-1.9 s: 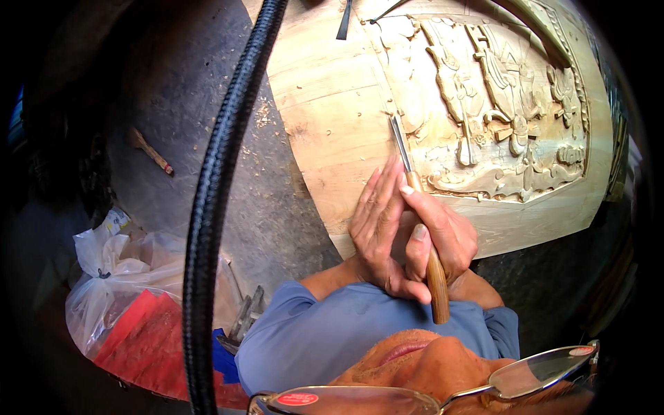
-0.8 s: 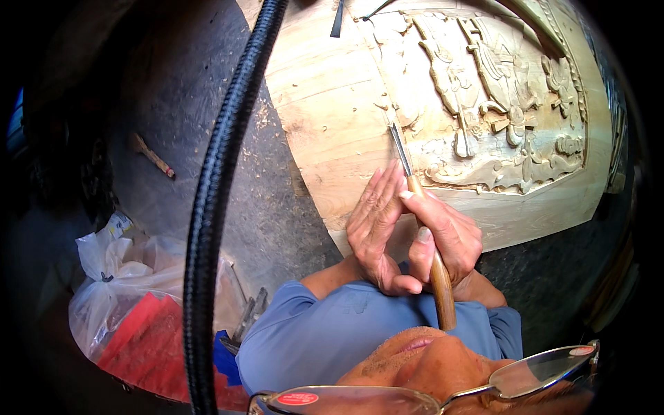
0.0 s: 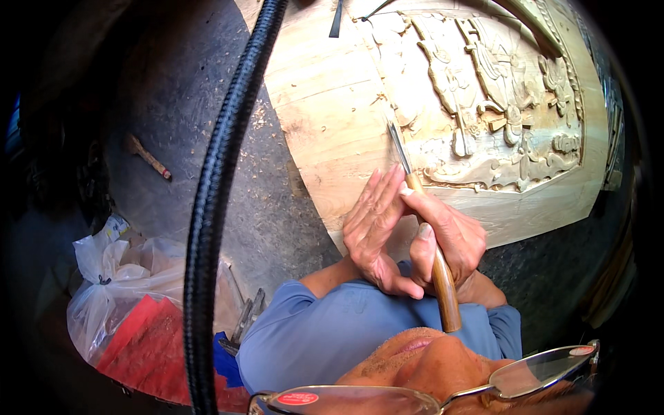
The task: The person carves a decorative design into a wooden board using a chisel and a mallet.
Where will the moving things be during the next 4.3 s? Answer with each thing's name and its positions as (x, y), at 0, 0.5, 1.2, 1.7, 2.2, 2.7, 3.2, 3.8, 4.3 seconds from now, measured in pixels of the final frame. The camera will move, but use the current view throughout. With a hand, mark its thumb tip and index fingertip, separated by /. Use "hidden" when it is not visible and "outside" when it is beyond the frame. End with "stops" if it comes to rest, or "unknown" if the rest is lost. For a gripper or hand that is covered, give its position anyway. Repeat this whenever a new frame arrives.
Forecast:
wooden-handled carving chisel: (426, 221) (428, 216) (426, 217) (502, 209) (562, 212) (601, 195) (596, 196) (593, 208) (592, 204)
carved wooden board: (437, 88) (437, 88) (437, 88) (437, 88) (437, 88) (460, 79) (482, 82) (495, 90) (513, 96)
left hand: (424, 300)/(402, 183) (428, 296)/(402, 181) (423, 287)/(402, 181) (410, 286)/(416, 219) (375, 183)/(354, 138) (330, 157)/(278, 133) (315, 144)/(266, 120) (301, 148)/(262, 121) (308, 147)/(264, 124)
right hand: (422, 226)/(414, 192) (423, 219)/(415, 187) (420, 222)/(412, 185) (500, 223)/(504, 182) (568, 213)/(573, 188) (599, 186)/(609, 182) (598, 185)/(605, 182) (593, 199)/(601, 194) (594, 194)/(601, 189)

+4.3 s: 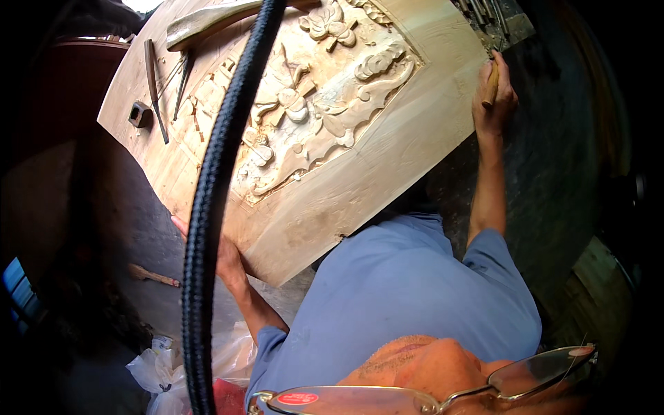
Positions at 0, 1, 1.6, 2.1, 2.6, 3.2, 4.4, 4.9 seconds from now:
wooden-handled carving chisel: (494, 75) (431, 159) (433, 151) (436, 148) (434, 146) (433, 138) (429, 152) (433, 145)
carved wooden board: (278, 83) (278, 123) stops
left hand: (200, 218)/(175, 217) (419, 209)/(392, 164) (418, 202)/(396, 156) (417, 200)/(396, 155) (416, 199)/(394, 154) (410, 195)/(391, 155) (392, 191)/(389, 161) (391, 184)/(395, 156)
right hand: (486, 64)/(493, 52) (463, 187)/(413, 160) (445, 164)/(408, 142) (444, 157)/(406, 144) (439, 153)/(403, 146) (437, 144)/(401, 142) (447, 179)/(404, 150) (443, 153)/(412, 136)

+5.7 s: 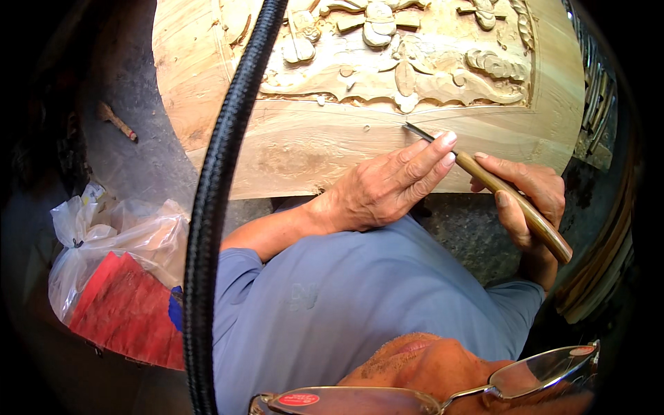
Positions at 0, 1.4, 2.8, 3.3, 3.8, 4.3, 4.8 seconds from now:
wooden-handled carving chisel: (493, 185) (493, 174) (494, 168) (487, 166) (484, 162) (475, 156) (487, 161)
left hand: (415, 175)/(447, 155) (413, 171)/(440, 149) (410, 176)/(438, 145) (411, 174)/(436, 144) (411, 174)/(431, 144) (410, 177)/(425, 140) (411, 176)/(431, 144)
right hand: (496, 193)/(482, 154) (502, 187)/(467, 146) (505, 177)/(463, 143) (498, 175)/(460, 152) (495, 172)/(461, 156) (485, 172)/(451, 155) (493, 169)/(461, 157)

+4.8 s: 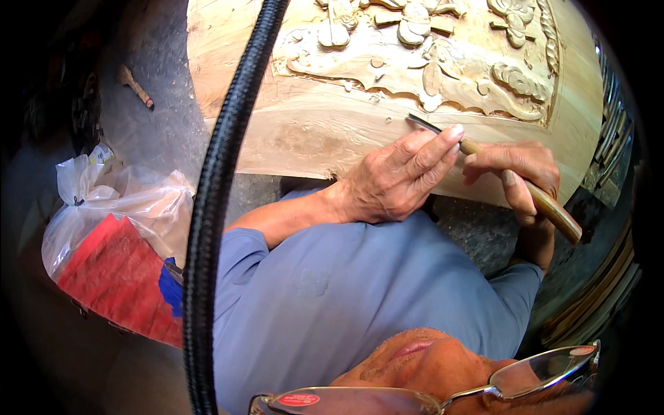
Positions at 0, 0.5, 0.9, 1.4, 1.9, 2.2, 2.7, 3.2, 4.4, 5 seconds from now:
wooden-handled carving chisel: (499, 171) (492, 170) (491, 169) (487, 165) (495, 172) (490, 169) (485, 168) (462, 157) (491, 174) (474, 155)
left hand: (423, 177)/(447, 147) (424, 176)/(444, 148) (422, 177)/(443, 148) (423, 181)/(438, 149) (422, 183)/(446, 151) (422, 182)/(448, 148) (424, 176)/(441, 147) (420, 184)/(428, 138) (426, 178)/(448, 149) (425, 183)/(436, 138)
right hand: (505, 179)/(475, 163) (502, 179)/(471, 164) (497, 177)/(468, 163) (494, 178)/(466, 164) (497, 179)/(472, 166) (494, 173)/(467, 164) (488, 175)/(459, 160) (466, 163)/(436, 150) (491, 177)/(464, 169) (478, 167)/(447, 154)

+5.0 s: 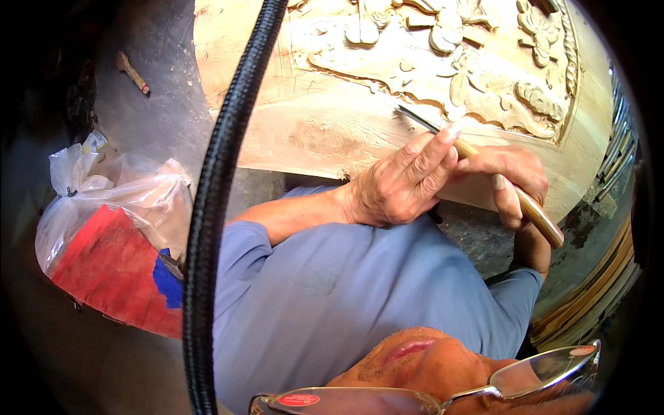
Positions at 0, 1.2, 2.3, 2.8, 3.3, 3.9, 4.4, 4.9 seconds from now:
wooden-handled carving chisel: (489, 167) (468, 157) (493, 180) (487, 171) (483, 167) (500, 169) (545, 24) hidden
left hand: (435, 187)/(455, 148) (434, 190)/(440, 140) (439, 177)/(461, 151) (438, 183)/(457, 146) (439, 186)/(455, 145) (441, 193)/(465, 155) (379, 152)/(374, 108) (314, 123)/(305, 112)
right hand: (493, 180)/(465, 165) (473, 165)/(445, 154) (496, 185)/(466, 171) (490, 180)/(458, 166) (489, 175)/(456, 159) (500, 185)/(478, 151) (553, 11)/outside unknown

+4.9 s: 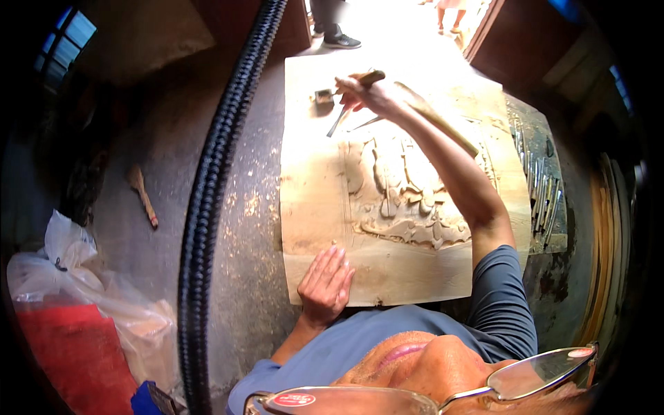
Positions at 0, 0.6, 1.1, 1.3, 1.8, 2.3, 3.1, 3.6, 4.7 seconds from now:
wooden-handled carving chisel: (358, 85) (361, 90) (507, 204) (492, 221) (456, 259) (460, 263) (457, 269) (458, 268) (452, 266)
left hand: (350, 269)/(348, 261) (357, 271)/(349, 263) (378, 271)/(355, 232) (411, 299)/(412, 262) (440, 292)/(442, 256) (443, 282)/(444, 245) (438, 275)/(439, 253) stops
right hand: (337, 77)/(346, 94) (343, 90)/(347, 90) (503, 192)/(502, 179) (486, 214)/(486, 197) (464, 265)/(444, 243) (468, 269)/(446, 255) (468, 302)/(444, 262) (462, 279)/(445, 259) (459, 270)/(444, 273)

